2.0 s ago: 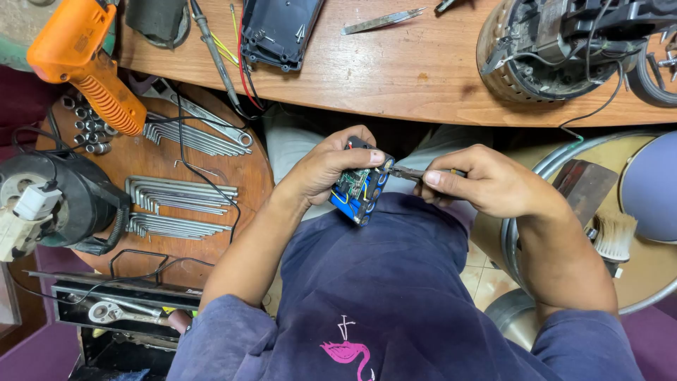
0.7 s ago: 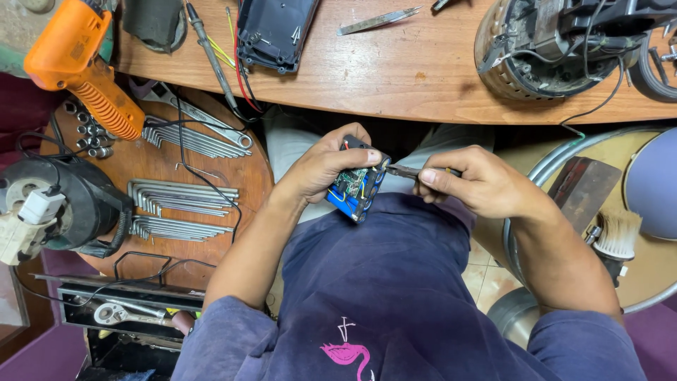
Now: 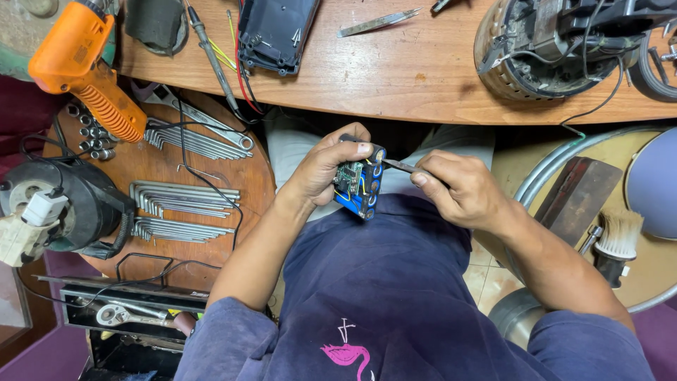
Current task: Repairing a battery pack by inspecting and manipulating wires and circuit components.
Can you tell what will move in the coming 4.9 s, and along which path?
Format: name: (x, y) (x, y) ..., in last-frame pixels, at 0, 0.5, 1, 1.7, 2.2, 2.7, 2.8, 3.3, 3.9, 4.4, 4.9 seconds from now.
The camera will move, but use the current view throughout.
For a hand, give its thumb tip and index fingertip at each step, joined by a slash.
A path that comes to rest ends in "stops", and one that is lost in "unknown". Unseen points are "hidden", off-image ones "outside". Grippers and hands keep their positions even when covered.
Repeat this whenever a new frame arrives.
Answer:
blue battery pack with circuit board: (359, 181) (358, 182) (356, 182) (340, 164) (347, 175) (357, 176) (357, 176) (364, 180) (329, 183) (299, 210) (351, 215)
small black-handled wire cutters: (410, 169) (416, 172) (411, 171) (366, 77) (360, 73) stops
metal tweezers: (378, 22) (378, 22) (378, 22) (378, 22) (358, 7) (471, 136) (459, 140) (421, 160) (343, 116) (244, 60) (244, 60)
clear-handled screwdriver: hidden hidden hidden hidden hidden hidden hidden hidden hidden outside (360, 15)
left hand: (371, 150)/(370, 148) (377, 161)/(371, 153) (371, 152)/(372, 150) (338, 123)/(345, 127) (346, 133)/(358, 139) (359, 137)/(370, 138) (360, 137)/(370, 138) (371, 144)/(378, 139) (330, 147)/(339, 144) (282, 179)/(298, 176) (349, 182)/(351, 185)
right hand: (418, 173)/(418, 185) (418, 175)/(420, 194) (416, 171)/(416, 187) (367, 96)/(377, 77) (385, 14)/(389, 10) (477, 153)/(484, 132) (475, 200)/(473, 137) (428, 168)/(414, 156) (361, 87)/(352, 65) (366, 147)/(358, 138) (375, 13)/(350, 12)

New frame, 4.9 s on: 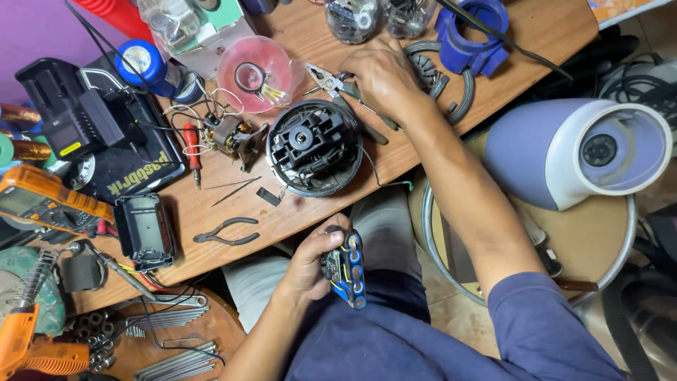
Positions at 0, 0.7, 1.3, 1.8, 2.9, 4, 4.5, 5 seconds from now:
blue battery pack with circuit board: (345, 268) (331, 254) (363, 239) (363, 237) (366, 226) (363, 225) (379, 226) (377, 223)
clear-handled screwdriver: (347, 75) (415, 99) (419, 248) (416, 248) (415, 234) (414, 227) (464, 187) (435, 227)
left hand: (342, 236)/(344, 236) (325, 221)/(326, 229) (366, 205)/(376, 197) (371, 209)/(376, 200) (368, 194)/(377, 186) (372, 193)/(374, 188) (388, 195)/(392, 191) (380, 190)/(381, 187)
right hand: (362, 68)/(338, 68) (424, 109)/(419, 89) (427, 235)/(408, 219) (428, 233)/(399, 225) (423, 220)/(406, 207) (413, 215)/(398, 207) (461, 182)/(454, 166) (409, 214)/(404, 202)

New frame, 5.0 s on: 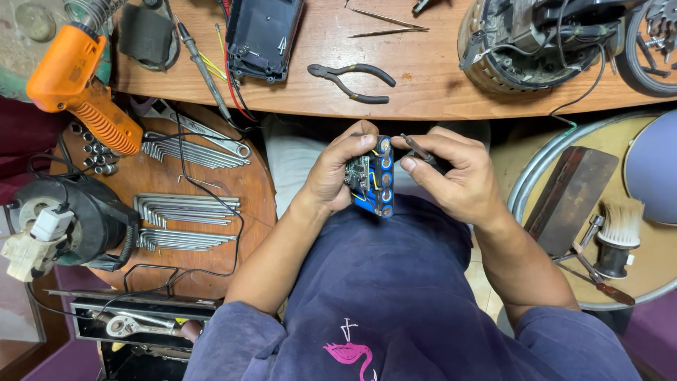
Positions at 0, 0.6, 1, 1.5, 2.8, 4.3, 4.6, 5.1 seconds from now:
blue battery pack with circuit board: (371, 177) (368, 176) (365, 177) (355, 177) (364, 182) (306, 122) (314, 120) (356, 111)
small black-handled wire cutters: (349, 80) (349, 80) (349, 80) (349, 80) (349, 80) (336, 79) (340, 48) (353, 43)
clear-handled screwdriver: (422, 152) (408, 129) (414, 127) (402, 158) (404, 148) (362, 72) (376, 48) (404, 99)
left hand: (374, 141)/(376, 140) (372, 142)/(368, 140) (369, 141)/(369, 141) (355, 137)/(366, 137) (371, 145)/(391, 137) (283, 132)/(302, 109) (290, 127)/(313, 108) (310, 104)/(362, 106)
right hand: (402, 158)/(396, 145) (389, 157)/(390, 151) (393, 154)/(392, 141) (412, 164)/(395, 147) (384, 179)/(376, 132) (349, 109)/(358, 65) (359, 68)/(372, 35) (382, 119)/(386, 93)

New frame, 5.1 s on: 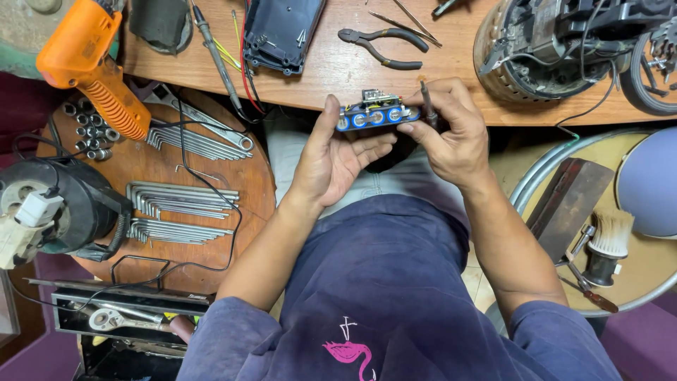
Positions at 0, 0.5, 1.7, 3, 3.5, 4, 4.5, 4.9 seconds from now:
blue battery pack with circuit board: (376, 113) (379, 103) (383, 102) (371, 98) (372, 112) (389, 150) (372, 151) (369, 148)
small black-handled wire cutters: (381, 45) (381, 45) (381, 45) (381, 45) (381, 45) (381, 45) (381, 45) (360, 41)
clear-handled screwdriver: (428, 106) (424, 89) (424, 123) (420, 56) (435, 58) stops
left hand: (330, 102)/(378, 108) (384, 120)/(374, 97) (388, 113)/(383, 92) (373, 107)/(362, 88) (380, 124)/(367, 113) (409, 214)/(365, 99) (394, 196)/(370, 97) (398, 196)/(361, 97)
right hand: (401, 123)/(408, 98) (398, 107)/(400, 84) (430, 135)/(422, 123) (430, 91)/(421, 65) (390, 130)/(393, 69) (413, 144)/(387, 96) (413, 86)/(389, 84) (371, 58)/(367, 24)

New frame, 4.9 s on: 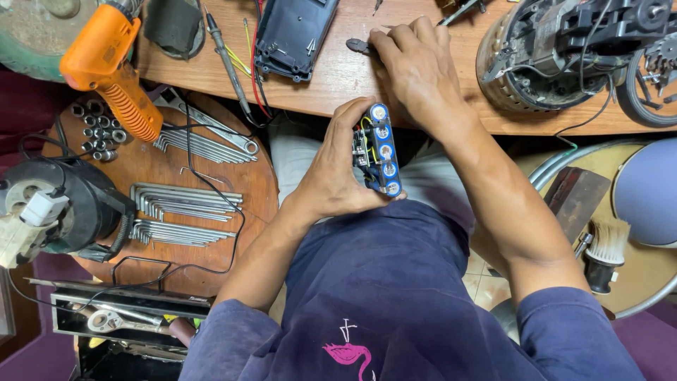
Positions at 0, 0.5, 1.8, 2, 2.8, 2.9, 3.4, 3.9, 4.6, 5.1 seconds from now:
blue battery pack with circuit board: (377, 150) (369, 149) (383, 163) (380, 163) (390, 170) (391, 171) (394, 170) (391, 177) (392, 179) (392, 173)
small black-handled wire cutters: (368, 49) (379, 57) (428, 144) (443, 152) (443, 159) (446, 158) (443, 155) (439, 162) (446, 163) (439, 157)
left hand: (404, 197)/(371, 101) (399, 197)/(363, 96) (396, 199)/(388, 111) (398, 202)/(385, 110) (405, 209)/(399, 117) (403, 205)/(401, 120) (398, 201)/(405, 118) (386, 215)/(410, 128) (375, 220)/(411, 136) (381, 215)/(411, 126)
right hand: (377, 65)/(374, 33) (388, 77)/(383, 42) (429, 158)/(438, 136) (434, 170)/(444, 151) (437, 174)/(462, 163) (438, 174)/(470, 167) (435, 170)/(456, 146) (434, 174)/(459, 164) (444, 181)/(459, 174) (434, 166)/(451, 151)

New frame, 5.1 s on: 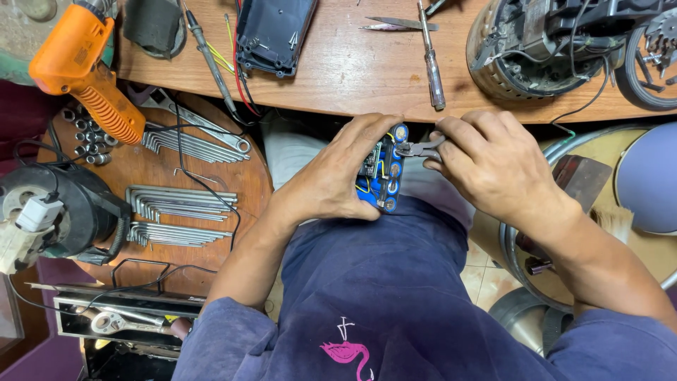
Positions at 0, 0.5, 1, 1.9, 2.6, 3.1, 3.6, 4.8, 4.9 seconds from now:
blue battery pack with circuit board: (382, 168) (380, 173) (381, 176) (384, 166) (357, 155) (380, 155) (378, 151) (385, 175) (385, 176)
small black-handled wire cutters: (426, 150) (428, 156) (429, 157) (430, 150) (368, 70) (374, 76) stops
large combination pliers: hidden hidden hidden hidden hidden (530, 4) (470, 23) (481, 168) (473, 167)
left hand: (373, 212)/(400, 119) (368, 216)/(401, 126) (374, 219)/(404, 131) (378, 210)/(406, 117) (383, 218)/(368, 102) (401, 216)/(389, 103) (397, 208)/(385, 104) (398, 223)/(396, 119) (395, 222)/(397, 122)
right hand: (425, 160)/(443, 143) (426, 169)/(458, 164) (429, 166)/(452, 169) (428, 156)/(444, 151) (368, 100)/(374, 80) (585, 56)/(605, 37) (469, 50)/outside (494, 181)/(491, 169) (492, 176)/(491, 166)

